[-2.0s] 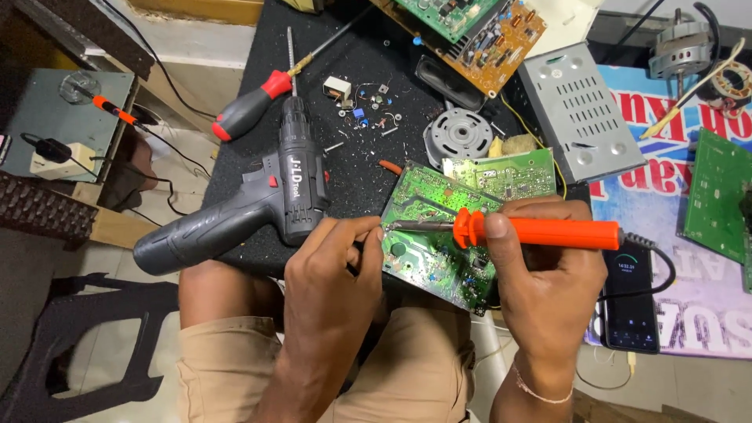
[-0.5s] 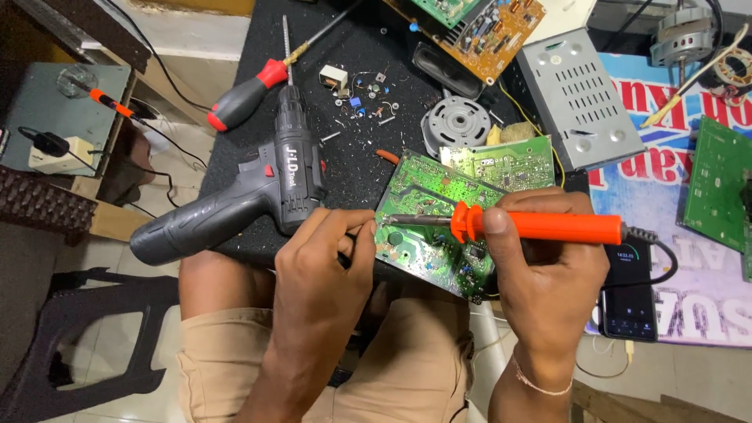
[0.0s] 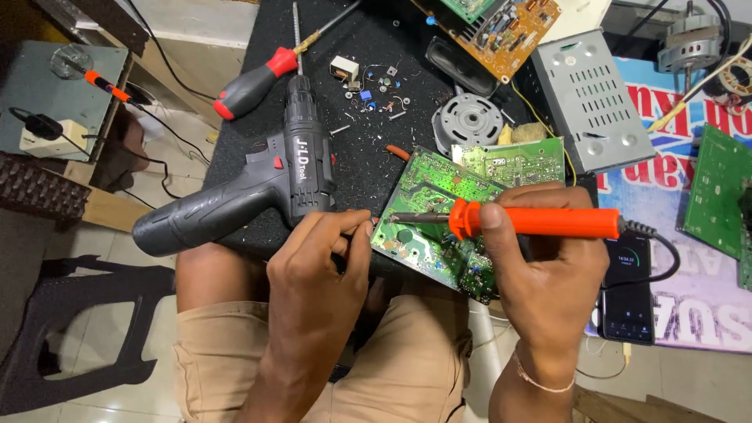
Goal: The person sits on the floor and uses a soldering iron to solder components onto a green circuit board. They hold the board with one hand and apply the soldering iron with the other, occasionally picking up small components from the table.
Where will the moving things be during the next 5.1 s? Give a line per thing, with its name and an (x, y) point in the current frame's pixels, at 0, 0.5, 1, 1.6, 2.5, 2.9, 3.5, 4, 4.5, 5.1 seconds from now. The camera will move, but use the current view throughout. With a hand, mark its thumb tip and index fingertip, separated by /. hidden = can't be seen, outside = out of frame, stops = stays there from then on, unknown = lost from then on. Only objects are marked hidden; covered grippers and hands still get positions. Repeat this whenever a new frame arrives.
orange soldering iron: (498, 221) (492, 226) (495, 226) (499, 217) (534, 222) (549, 231) (543, 231) (533, 223) (512, 210) (512, 212)
left hand: (361, 226)/(368, 216) (359, 226)/(366, 217) (364, 227)/(369, 216) (364, 227)/(368, 216) (375, 225)/(382, 216) (380, 223)/(388, 214) stops
right hand: (490, 206)/(509, 211) (484, 210)/(505, 215) (487, 209)/(508, 213) (491, 201)/(509, 206) (528, 199)/(548, 211) (546, 208)/(563, 221) (540, 208)/(557, 221) (531, 203)/(542, 218) (510, 190)/(521, 202) (514, 193)/(521, 204)

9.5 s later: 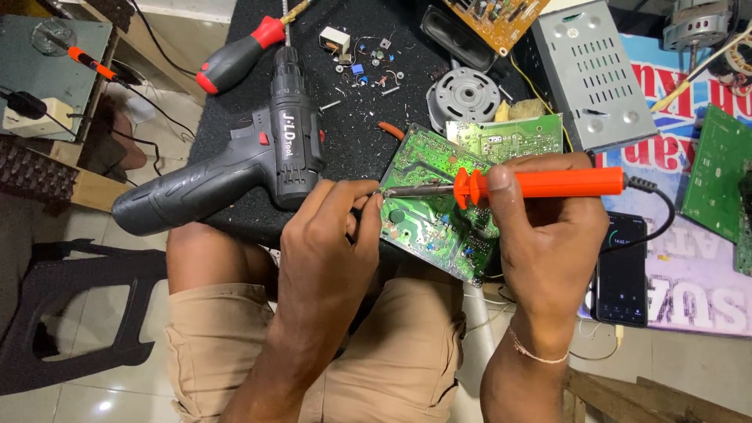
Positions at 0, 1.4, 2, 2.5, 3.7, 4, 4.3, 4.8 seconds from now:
orange soldering iron: (502, 187) (503, 190) (516, 191) (510, 194) (523, 193) (548, 199) (587, 207) (586, 201)
right hand: (502, 164)/(511, 176) (503, 169)/(514, 179) (518, 170)/(523, 185) (512, 172)/(519, 187) (525, 172)/(532, 186) (550, 176)/(556, 191) (596, 181)/(604, 202) (598, 176)/(603, 198)

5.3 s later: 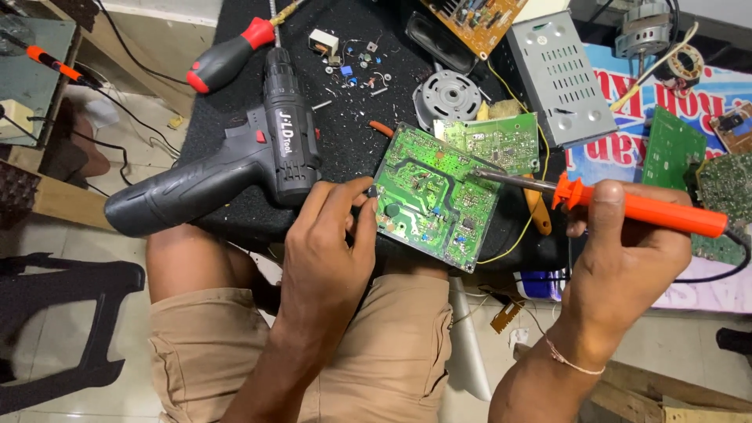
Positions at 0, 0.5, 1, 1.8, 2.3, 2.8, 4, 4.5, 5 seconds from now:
orange soldering iron: (596, 199) (617, 213) (640, 228) (630, 221) (645, 238) (645, 238) (537, 223) (515, 212) (497, 205)
left hand: (369, 203)/(374, 182) (341, 189)/(342, 166) (338, 47)/(338, 44) (333, 39)/(338, 22) (336, 31)/(343, 17) (371, 38)/(345, 5) (328, 177)/(349, 176) (320, 184)/(348, 173) (322, 179)/(345, 176)
right hand: (612, 178)/(615, 198) (637, 198)/(639, 212) (670, 220)/(668, 227) (655, 212)/(656, 224) (671, 229)/(667, 242) (672, 232)/(668, 244) (552, 211)/(555, 222) (530, 197)/(530, 208) (510, 187)/(510, 200)

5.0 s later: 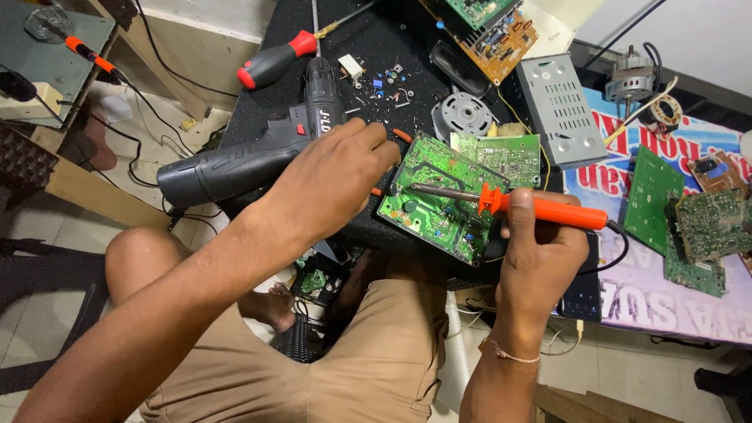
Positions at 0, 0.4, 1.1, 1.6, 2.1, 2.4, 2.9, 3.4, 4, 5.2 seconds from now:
left hand: (353, 172)/(375, 169) (364, 184)/(379, 168) (359, 177)/(379, 167) (362, 179)/(382, 166) (363, 181)/(383, 166) (367, 186)/(383, 165) (362, 177)/(383, 165) (363, 177)/(384, 164) (377, 166)/(384, 165) (387, 161)/(384, 163)
right hand: (523, 187)/(521, 201) (517, 186)/(514, 202) (511, 186)/(510, 203) stops

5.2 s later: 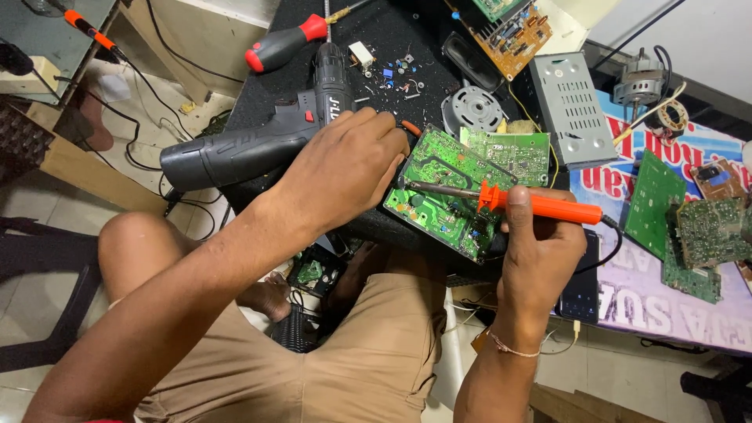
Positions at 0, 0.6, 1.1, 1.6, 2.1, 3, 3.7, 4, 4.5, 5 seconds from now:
left hand: (397, 153)/(393, 155) (396, 154)/(391, 158) (396, 158)/(387, 161) (399, 156)/(392, 158) (399, 155)/(393, 156) (398, 155)/(393, 155) (396, 156)/(390, 160) (388, 160)/(387, 165) (376, 161)/(391, 165) (391, 157)/(399, 155)

